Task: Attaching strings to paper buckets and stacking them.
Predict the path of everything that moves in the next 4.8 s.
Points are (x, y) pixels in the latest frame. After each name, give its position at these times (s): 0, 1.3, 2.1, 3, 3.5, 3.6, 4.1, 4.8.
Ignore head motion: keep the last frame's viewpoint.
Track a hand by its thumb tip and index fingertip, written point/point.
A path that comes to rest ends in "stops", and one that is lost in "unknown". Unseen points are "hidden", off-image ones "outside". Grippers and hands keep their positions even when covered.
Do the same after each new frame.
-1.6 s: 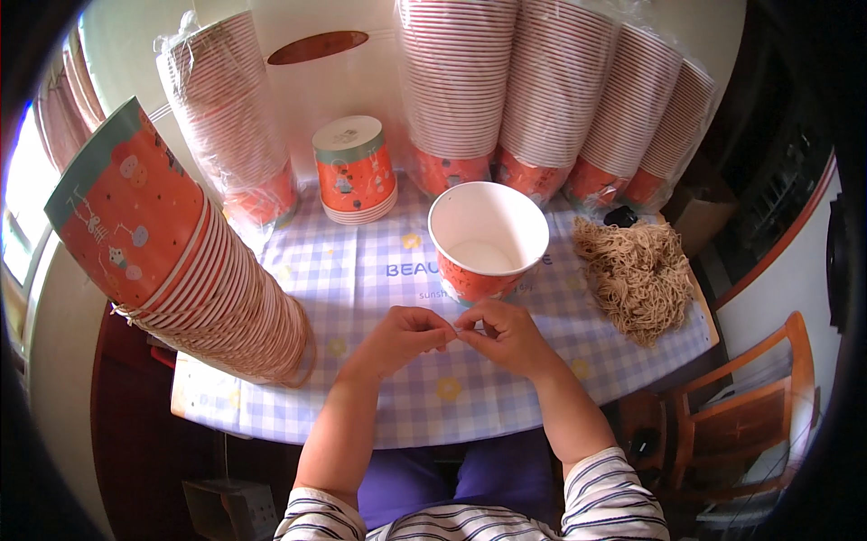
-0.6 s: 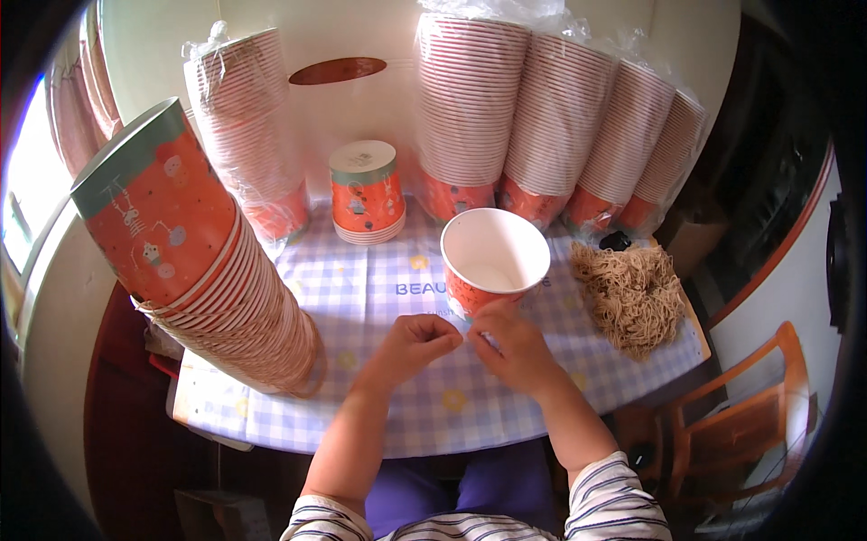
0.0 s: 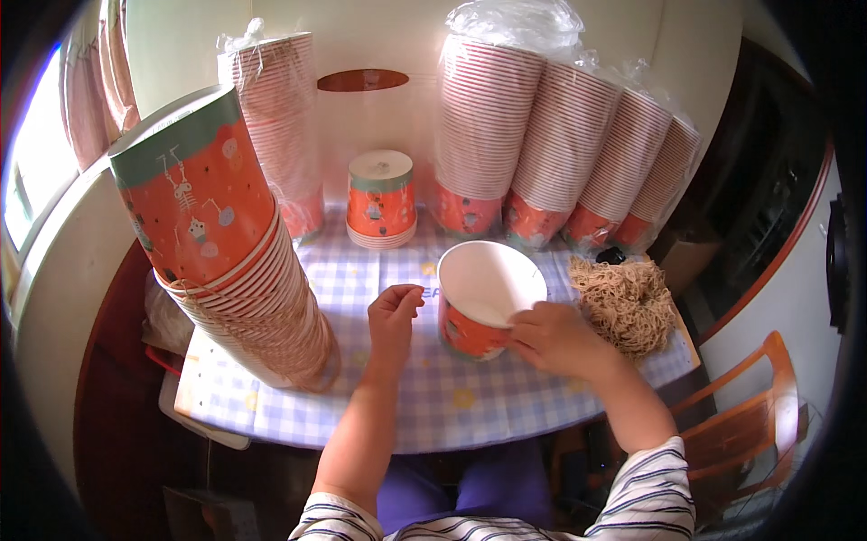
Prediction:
orange paper bucket with white inside: (488, 298) (500, 314) (499, 313) (503, 306) stops
piece of tan twine: (433, 298) (467, 330) (466, 329) (475, 325) (497, 328) (496, 326) (460, 313) (477, 311)
left hand: (420, 290)/(424, 288) (461, 340)/(456, 327) (463, 343)/(457, 329) (450, 343)/(452, 343) (456, 327)/(459, 329) (460, 314)/(463, 318) (466, 314)/(470, 313) (453, 324)/(459, 320)
right hand: (520, 343)/(520, 336) (482, 327)/(480, 325) (478, 330)/(473, 328) (514, 356)/(503, 316) (533, 326)/(528, 313) (523, 323)/(517, 312) (470, 319)/(462, 311) (494, 313)/(496, 304)

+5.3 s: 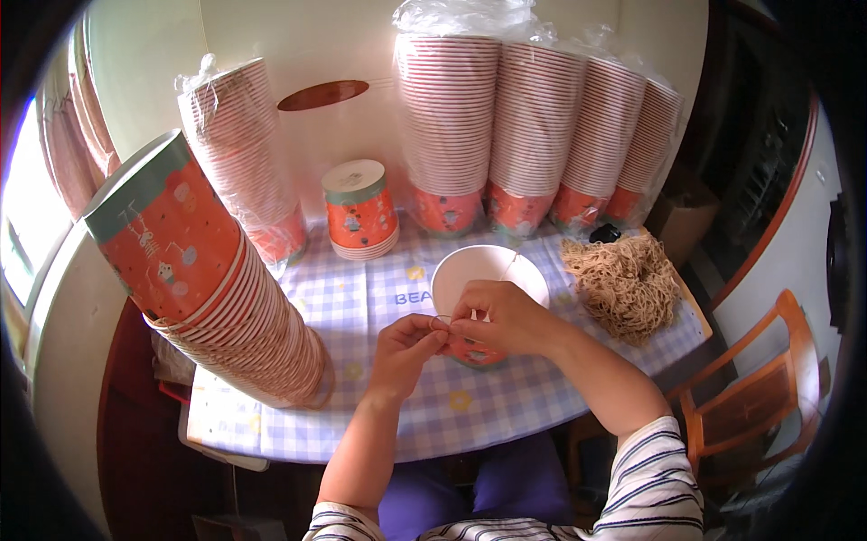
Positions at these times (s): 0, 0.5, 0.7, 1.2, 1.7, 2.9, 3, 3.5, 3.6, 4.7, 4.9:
orange paper bucket with white inside: (486, 302) (486, 300) (485, 301) (486, 301) (486, 301) (465, 279) (462, 278) (462, 276) (463, 276) (449, 275) (448, 276)
right hand: (458, 331)/(461, 324) (473, 324)/(475, 318) (477, 334)/(470, 321) (467, 343)/(465, 327) (466, 343)/(470, 331) (468, 338)/(469, 330) (464, 334)/(466, 327) stops

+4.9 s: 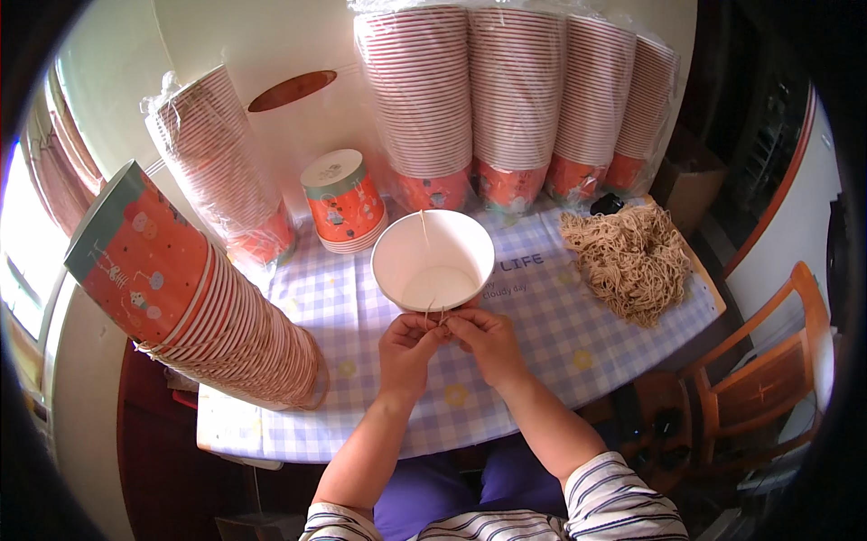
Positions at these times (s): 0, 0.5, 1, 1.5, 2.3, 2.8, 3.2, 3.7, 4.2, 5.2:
right hand: (454, 321)/(444, 319) (458, 318)/(452, 324) (455, 320)/(448, 320) (457, 316)/(450, 320) (458, 321)/(449, 322) (456, 329)/(452, 322) (460, 324)/(457, 319) (458, 327)/(455, 323) (460, 325)/(459, 322) (463, 320)/(463, 318)

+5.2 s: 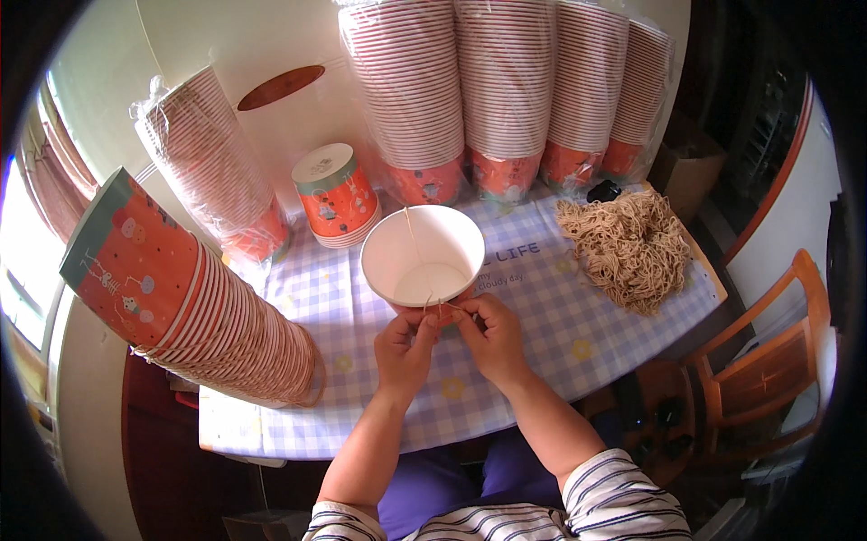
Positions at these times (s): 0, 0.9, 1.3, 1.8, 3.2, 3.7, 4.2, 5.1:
piece of tan twine: (429, 298) (424, 295) (428, 296) (412, 295) (400, 288) (403, 286) (403, 286) (401, 272)
left hand: (433, 317)/(437, 318) (439, 336)/(434, 334) (446, 349)/(441, 349) (428, 346)/(421, 342) (440, 332)/(437, 332) (441, 335)/(438, 333) (440, 336)/(441, 333) (378, 265)/(360, 256)
right hand: (458, 313)/(457, 310) (445, 329)/(439, 325) (450, 315)/(444, 312) (450, 306)/(447, 305) (442, 313)/(443, 312) (439, 302)/(440, 307) (442, 297)/(440, 306) (481, 252)/(477, 254)

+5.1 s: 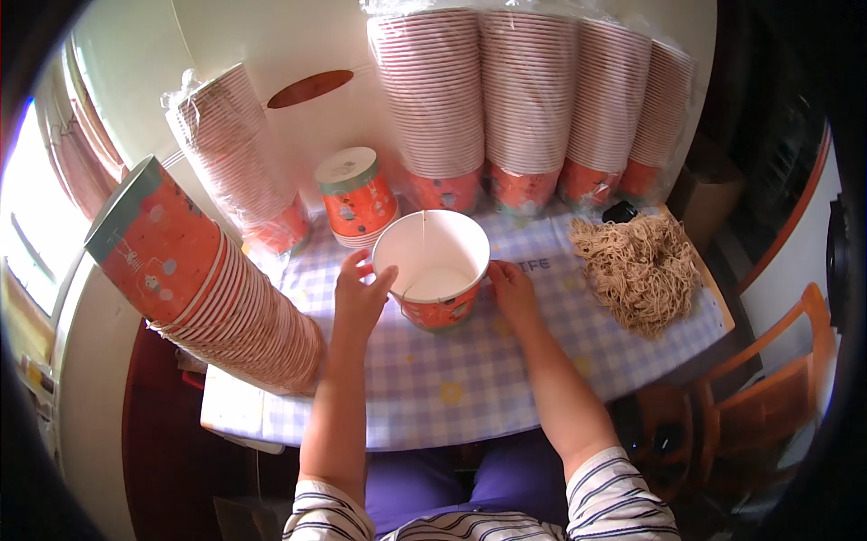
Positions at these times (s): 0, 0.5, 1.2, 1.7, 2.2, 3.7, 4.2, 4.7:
orange paper bucket with white inside: (432, 268) (419, 270) (433, 238) (427, 253) (418, 275) stops
piece of tan twine: (410, 277) (399, 272) (445, 303) (435, 303) (435, 299) (447, 310) (448, 306) (442, 311)
left hand: (388, 268)/(372, 258) (366, 270)/(360, 245) (485, 337)/(487, 316) (384, 314)/(393, 290) (427, 306)/(426, 296) (445, 313)/(444, 294) (446, 312)/(451, 289) (440, 313)/(442, 292)
right hand: (490, 264)/(486, 265) (488, 268)/(481, 270) (494, 267)/(495, 262) (494, 267)/(479, 267) (459, 302)/(469, 289) (447, 312)/(448, 315) stops

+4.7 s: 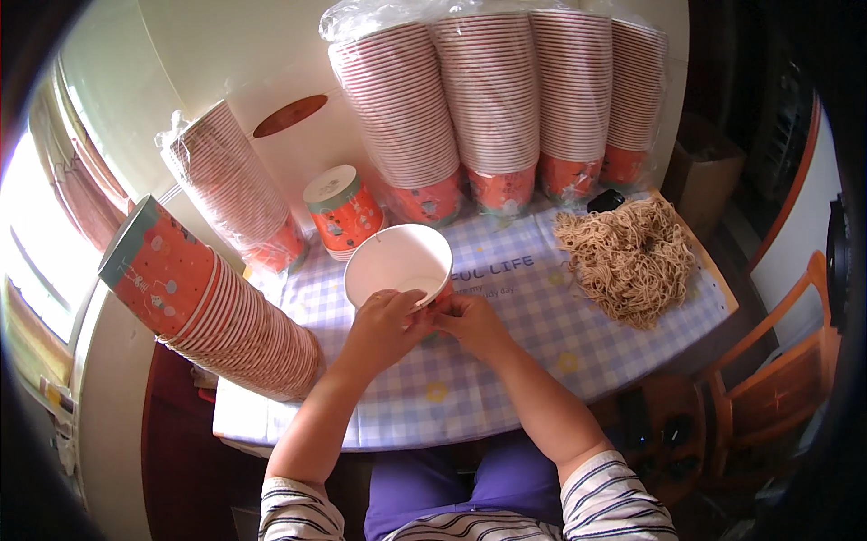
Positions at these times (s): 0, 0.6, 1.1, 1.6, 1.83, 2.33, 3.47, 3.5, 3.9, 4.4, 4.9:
piece of tan twine: (429, 314) (425, 319) (441, 276) (434, 285) (435, 286) (437, 282) (442, 283) (442, 284) (453, 281) (460, 284) (460, 287)
left hand: (420, 316)/(420, 295) (396, 318)/(402, 307) (370, 291)/(368, 271) (428, 300)/(426, 284) (434, 293)/(433, 286) (438, 291)/(433, 288) (441, 281)/(431, 284) (442, 280)/(434, 281) (444, 285)/(444, 265) stops
right hand: (428, 317)/(431, 320) (446, 312)/(443, 310) (456, 282)/(454, 279) (440, 288)/(437, 280) (435, 296)/(433, 291) (439, 290)/(437, 287) (438, 297)/(436, 293) (439, 297)/(437, 292) (446, 295)/(444, 289) stops

